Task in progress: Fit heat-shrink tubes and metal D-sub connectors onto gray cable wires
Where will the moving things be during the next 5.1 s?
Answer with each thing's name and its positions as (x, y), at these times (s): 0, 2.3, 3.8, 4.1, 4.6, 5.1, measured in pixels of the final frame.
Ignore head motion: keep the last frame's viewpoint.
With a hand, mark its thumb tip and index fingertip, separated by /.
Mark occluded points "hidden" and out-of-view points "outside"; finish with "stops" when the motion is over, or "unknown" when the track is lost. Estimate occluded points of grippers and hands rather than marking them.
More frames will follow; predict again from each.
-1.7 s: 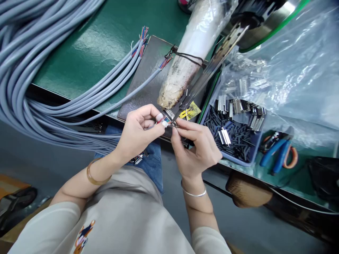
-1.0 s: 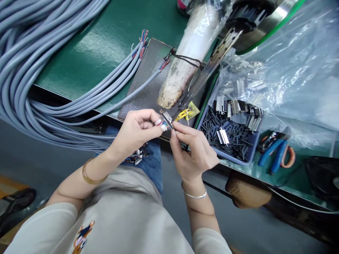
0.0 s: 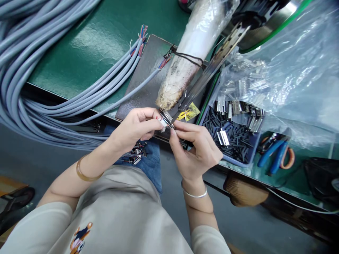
gray cable with metal D-sub connector: (163, 121) (156, 155) (159, 137) (160, 131) (162, 126) (162, 125)
left hand: (169, 127)/(158, 128) (156, 166)/(156, 161) (164, 143)/(155, 141) (162, 135)/(156, 136) (166, 130)/(158, 131) (167, 128)/(156, 129)

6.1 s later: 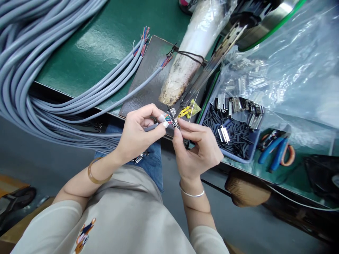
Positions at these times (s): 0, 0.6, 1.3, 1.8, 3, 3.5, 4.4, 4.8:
gray cable with metal D-sub connector: (165, 121) (166, 119) (164, 141) (155, 182) (166, 153) (167, 158) (163, 140) (160, 133)
thin solder wire: (192, 109) (190, 108) (198, 112) (244, 132) hidden hidden hidden hidden
left hand: (167, 125)/(162, 126) (168, 125)/(162, 124) (162, 143)/(156, 137) (156, 187)/(156, 191) (169, 158)/(163, 154) (167, 164)/(163, 155) (165, 147)/(155, 142) (162, 138)/(156, 139)
right hand: (175, 129)/(177, 135) (173, 128)/(175, 135) (176, 144)/(180, 151) (271, 196)/(236, 179) unknown

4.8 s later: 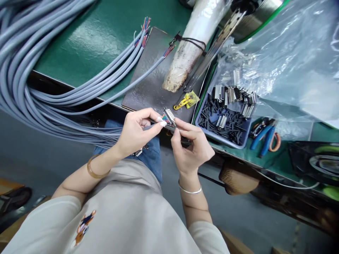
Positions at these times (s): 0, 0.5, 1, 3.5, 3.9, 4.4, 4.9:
gray cable with metal D-sub connector: (163, 121) (166, 108) (169, 103) hidden hidden hidden hidden
gray cable with colored wire ends: (150, 71) (150, 71) (150, 71) (156, 139) (154, 133) (154, 133) (158, 132)
thin solder wire: hidden hidden hidden hidden (197, 107) (198, 115) (193, 98)
left hand: (166, 125)/(160, 126) (169, 110)/(163, 114) (174, 106)/(165, 110) (151, 151)/(154, 148) (154, 142)/(156, 134) (160, 138)/(158, 134) (166, 137)/(156, 140)
right hand: (174, 130)/(175, 134) (178, 120)/(179, 123) (181, 114)/(179, 116) unknown

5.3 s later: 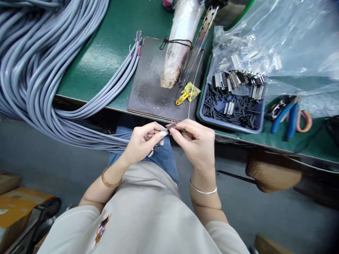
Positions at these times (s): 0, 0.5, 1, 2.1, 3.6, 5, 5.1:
gray cable with colored wire ends: (165, 130) (160, 129) (160, 129) (159, 129) (156, 134) (163, 130) (163, 130)
thin solder wire: (192, 94) (188, 97) (188, 96) (190, 95) (184, 102) (186, 98) (186, 98)
left hand: (168, 133)/(165, 137) (165, 127)/(161, 136) (165, 129)/(161, 134) (162, 126)/(159, 134) (161, 129)/(156, 140) (169, 130)/(164, 131) (169, 131)/(164, 131)
right hand: (171, 128)/(169, 132) (179, 126)/(176, 131) (171, 124)/(169, 123) (169, 128)/(169, 133) (168, 130)/(165, 130) (170, 128)/(173, 132) (171, 127)/(172, 131)

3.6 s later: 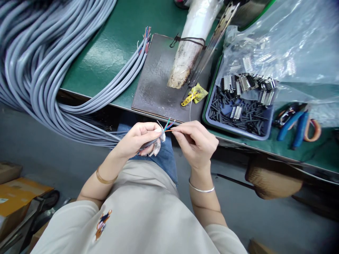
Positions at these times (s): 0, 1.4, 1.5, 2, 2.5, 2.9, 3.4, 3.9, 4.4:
gray cable with colored wire ends: (160, 134) (168, 131) (168, 131) (170, 133) (167, 133) (166, 136) (166, 136) (170, 140) (169, 134)
thin solder wire: (191, 103) (194, 99) (194, 99) (196, 100) (193, 98) (194, 101) (195, 104) (198, 99) (198, 95)
left hand: (166, 130)/(159, 141) (174, 132)/(168, 132) (174, 132)/(168, 132) (175, 139)/(170, 136) (175, 135)/(169, 138) (172, 139)/(172, 139) (172, 139)/(171, 140) (178, 145)/(173, 143) (179, 136)/(170, 138)
right hand: (173, 131)/(170, 131) (175, 129)/(178, 133) (175, 128)/(177, 133) (177, 130)/(175, 131) (174, 129)/(174, 133) (176, 133)/(174, 134) (176, 136)/(175, 137) (176, 138)/(177, 141) (173, 133)/(173, 137)

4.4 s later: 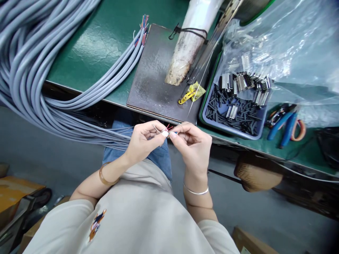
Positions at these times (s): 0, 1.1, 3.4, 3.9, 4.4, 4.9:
gray cable with colored wire ends: (165, 133) (162, 133) (147, 126) (162, 122) (168, 116) (171, 109)
metal D-sub connector: (231, 112) (231, 112) hidden (201, 114) (182, 111) (184, 105)
thin solder wire: (196, 93) (197, 95) hidden (210, 88) (200, 86) hidden
left hand: (175, 136)/(166, 137) (167, 133)/(161, 139) (153, 124)/(148, 131) (172, 124)/(162, 127) (175, 117)/(171, 121) (178, 109)/(173, 115)
right hand: (169, 132)/(169, 136) (172, 133)/(172, 142) unknown

